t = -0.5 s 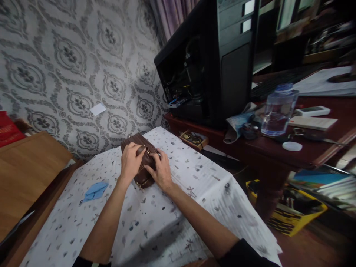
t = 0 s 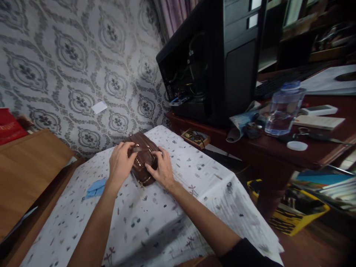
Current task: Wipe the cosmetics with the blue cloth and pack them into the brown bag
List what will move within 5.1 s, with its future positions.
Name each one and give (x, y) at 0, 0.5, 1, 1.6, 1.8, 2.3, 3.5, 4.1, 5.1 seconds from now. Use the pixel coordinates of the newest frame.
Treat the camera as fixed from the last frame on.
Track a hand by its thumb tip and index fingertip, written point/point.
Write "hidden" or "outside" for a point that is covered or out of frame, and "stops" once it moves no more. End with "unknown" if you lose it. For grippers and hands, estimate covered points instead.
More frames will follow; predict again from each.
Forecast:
left hand: (134, 150)/(136, 146) (135, 160)/(137, 164) (136, 165)/(138, 169) (134, 159)/(136, 162) (134, 160)/(136, 163) (141, 158)/(142, 148) (153, 159)/(155, 158) (134, 160)/(136, 163) (148, 164)/(150, 153)
right hand: (146, 164)/(151, 154) (146, 164)/(151, 153) (144, 167)/(151, 153) (145, 164)/(150, 152) (146, 162)/(152, 149) (145, 162)/(158, 146) (150, 160)/(156, 149) stops

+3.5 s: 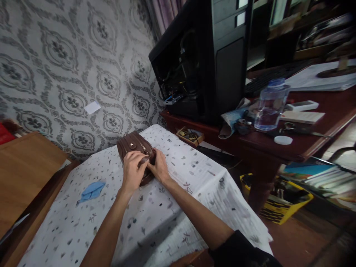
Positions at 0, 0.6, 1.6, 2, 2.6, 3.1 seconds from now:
left hand: (147, 158)/(149, 158) (128, 160)/(130, 163) (142, 164)/(144, 153) (147, 164)/(152, 161) (132, 170)/(136, 165) (137, 174)/(142, 168)

